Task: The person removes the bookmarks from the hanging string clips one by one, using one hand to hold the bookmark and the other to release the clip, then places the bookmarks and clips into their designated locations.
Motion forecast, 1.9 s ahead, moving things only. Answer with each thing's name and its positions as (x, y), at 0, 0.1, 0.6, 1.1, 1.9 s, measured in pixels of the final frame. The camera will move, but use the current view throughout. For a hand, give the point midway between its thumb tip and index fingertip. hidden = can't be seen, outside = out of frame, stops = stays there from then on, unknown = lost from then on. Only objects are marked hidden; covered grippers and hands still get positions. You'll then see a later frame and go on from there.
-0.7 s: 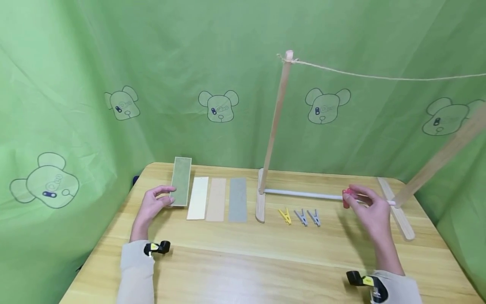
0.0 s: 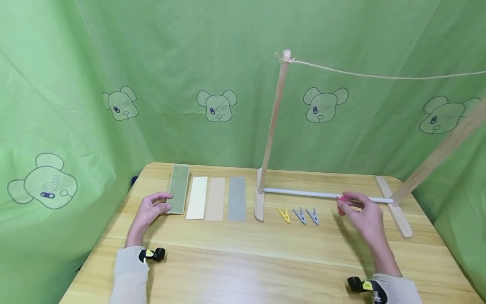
red clothespin: (342, 205) (341, 206) (338, 214) (336, 221) hidden
right hand: (351, 197) (350, 198) (344, 205) (341, 211) unknown

